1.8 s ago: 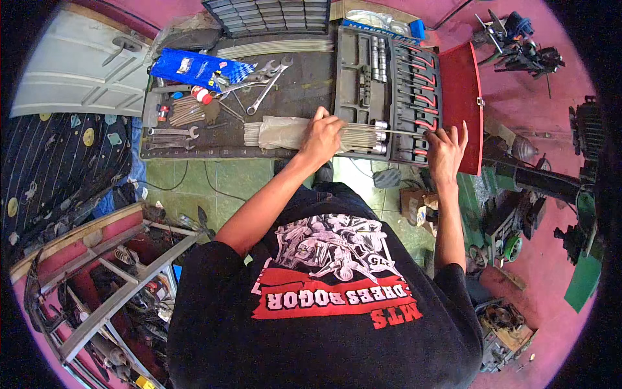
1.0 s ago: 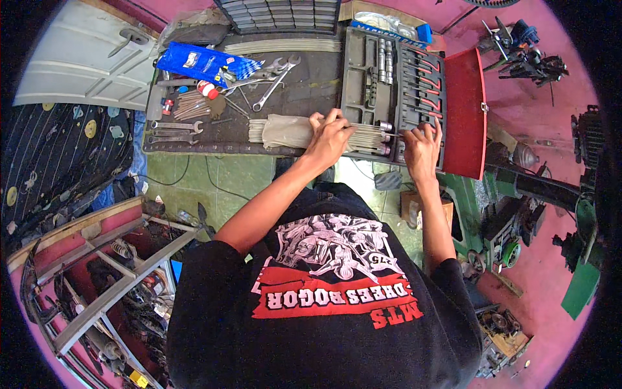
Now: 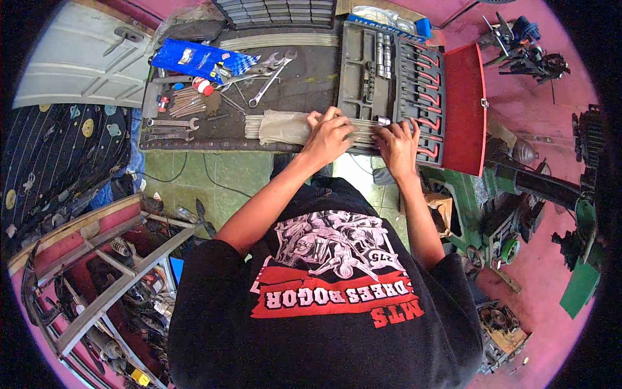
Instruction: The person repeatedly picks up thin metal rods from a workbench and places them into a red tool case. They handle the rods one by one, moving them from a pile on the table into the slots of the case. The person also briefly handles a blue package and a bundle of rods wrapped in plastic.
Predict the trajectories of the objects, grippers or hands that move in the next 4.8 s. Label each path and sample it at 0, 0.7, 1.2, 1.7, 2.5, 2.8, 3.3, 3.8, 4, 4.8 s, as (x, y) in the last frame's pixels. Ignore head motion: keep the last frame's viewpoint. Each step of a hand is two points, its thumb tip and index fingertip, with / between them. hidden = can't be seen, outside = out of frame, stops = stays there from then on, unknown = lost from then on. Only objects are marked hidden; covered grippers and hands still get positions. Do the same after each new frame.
left hand: (351, 137)/(355, 129) (249, 145)/(244, 137) (248, 144)/(246, 134) (247, 144)/(245, 132) (251, 137)/(249, 122) (252, 135)/(247, 122) (259, 70)/(262, 62) (270, 53)/(272, 41) (269, 51)/(273, 40) (271, 49)/(272, 45)
right hand: (381, 137)/(379, 129) (376, 172)/(391, 150) (370, 170)/(385, 150) (375, 168)/(389, 149) (376, 152)/(390, 136) (377, 147)/(387, 130) (318, 75)/(314, 62) (294, 50)/(286, 39) (293, 49)/(288, 38) (297, 48)/(291, 42)

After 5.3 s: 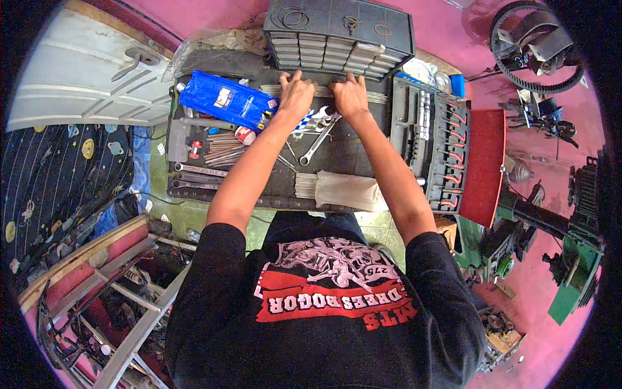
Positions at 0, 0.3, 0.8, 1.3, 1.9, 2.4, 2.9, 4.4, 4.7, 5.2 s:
thin metal rods: hidden hidden hidden (327, 95) (328, 93) (328, 89) (330, 91) (413, 153) (427, 165) (440, 185)
left hand: (309, 91)/(311, 90) (313, 94)/(312, 93) (316, 98)/(313, 97) (318, 96)/(316, 93) (313, 97)/(314, 92) (314, 91)/(312, 88) (315, 93)/(314, 89) (416, 163)/(413, 157) (428, 175)/(426, 171) (439, 192)/(440, 185)
right hand: (338, 93)/(334, 90) (338, 93)/(335, 90) (336, 92)/(333, 87) (336, 92)/(334, 85) (335, 92)/(335, 88) (337, 90)/(336, 85) (341, 92)/(340, 88) (464, 178)/(461, 165) (471, 192)/(472, 178) (479, 211)/(481, 201)

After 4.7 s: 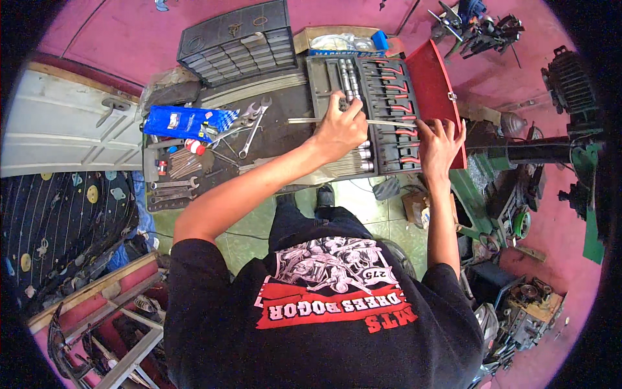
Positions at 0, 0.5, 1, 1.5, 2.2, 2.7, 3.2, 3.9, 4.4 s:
thin metal rods: (356, 121) (385, 138) (417, 157) (413, 160) (393, 151) (373, 152) (363, 158) (352, 156) (346, 157)
plastic-wrapped rod bundle: (319, 170) (319, 170) (319, 170) (319, 170) (319, 170) (319, 170) (301, 167) stops
left hand: (357, 129)/(353, 126) (381, 145)/(380, 137) (410, 161)/(408, 154) (399, 163)/(399, 158) (374, 160)/(378, 151) (361, 160)/(367, 150) (358, 162)/(362, 155) (345, 166)/(349, 156) (338, 165)/(341, 156)
right hand: (426, 135)/(419, 120) (449, 156)/(445, 143) (477, 173)/(472, 163) (475, 170)/(470, 159) (456, 150)/(453, 140) (432, 147)/(426, 138) (399, 154)/(394, 148) (370, 158)/(365, 154) (360, 158)/(357, 155)

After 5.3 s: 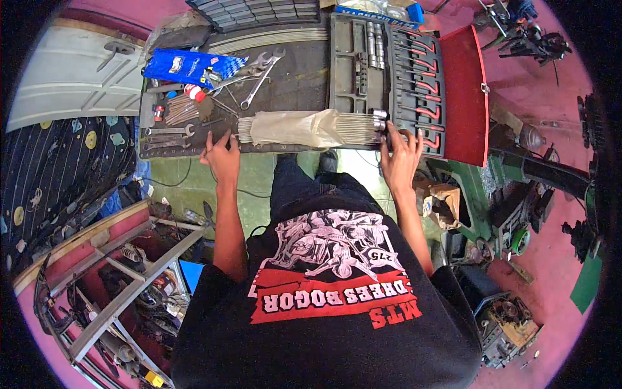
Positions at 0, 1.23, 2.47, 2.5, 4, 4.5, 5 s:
left hand: (234, 137)/(229, 130) (244, 142)/(240, 131) (272, 119)/(275, 109) (271, 115)/(274, 105) (265, 51)/(268, 47) (264, 48)/(269, 48) (263, 44)/(267, 44)
right hand: (384, 140)/(390, 123) (378, 155)/(384, 134) (357, 114)/(358, 101) (354, 110)/(354, 96) (289, 45)/(291, 42) (290, 45)/(293, 46) (289, 40)/(290, 40)

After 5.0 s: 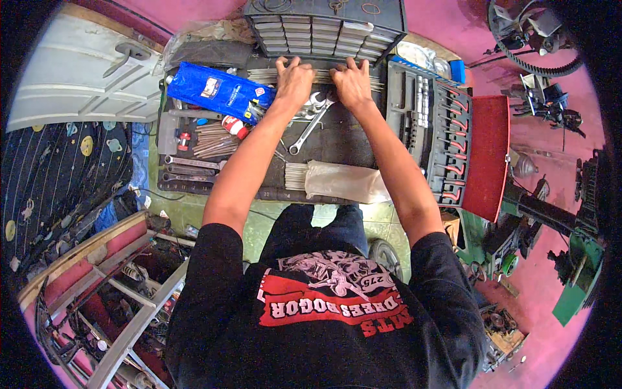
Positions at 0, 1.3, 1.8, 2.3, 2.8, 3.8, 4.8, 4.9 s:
thin metal rods: hidden (324, 78) (330, 79) (379, 120) (427, 152) (456, 196) (431, 185) (428, 184)
left hand: (307, 77)/(311, 77) (306, 75)/(306, 75) (305, 81)/(308, 82) (352, 118)/(359, 117) (390, 147)/(395, 144) (437, 194)/(440, 191) (412, 186)/(420, 181) (410, 187)/(418, 182)
right hand: (337, 78)/(336, 77) (342, 79)/(340, 76) (384, 85)/(378, 81) (443, 138)/(437, 128) (471, 168)/(476, 161) (497, 214)/(500, 205) (476, 198)/(476, 190) (471, 197)/(470, 188)

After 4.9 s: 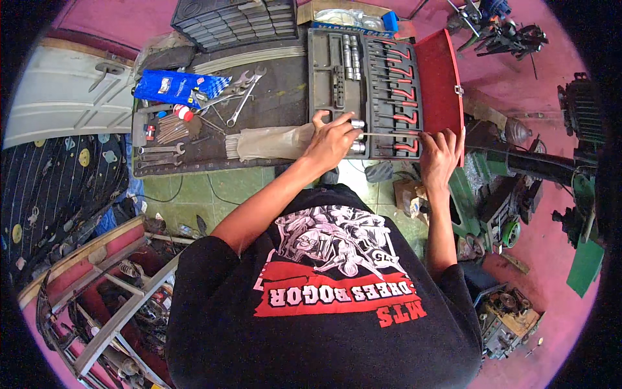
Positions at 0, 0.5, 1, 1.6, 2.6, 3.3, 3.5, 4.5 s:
thin metal rods: (369, 134) (353, 134) (342, 136) (338, 137) hidden hidden hidden hidden
left hand: (349, 140)/(358, 134) (345, 140)/(351, 135) (335, 144)/(343, 137) (326, 145)/(331, 141) (306, 141)/(309, 131) (237, 155)/(232, 142) (236, 155)/(232, 142) (245, 66)/(247, 57)
right hand: (428, 143)/(423, 132) (394, 140)/(387, 129) (374, 141)/(367, 133) (361, 143)/(355, 136) (352, 143)/(356, 136) (360, 160)/(363, 140) (362, 159)/(364, 138) (264, 62)/(256, 52)

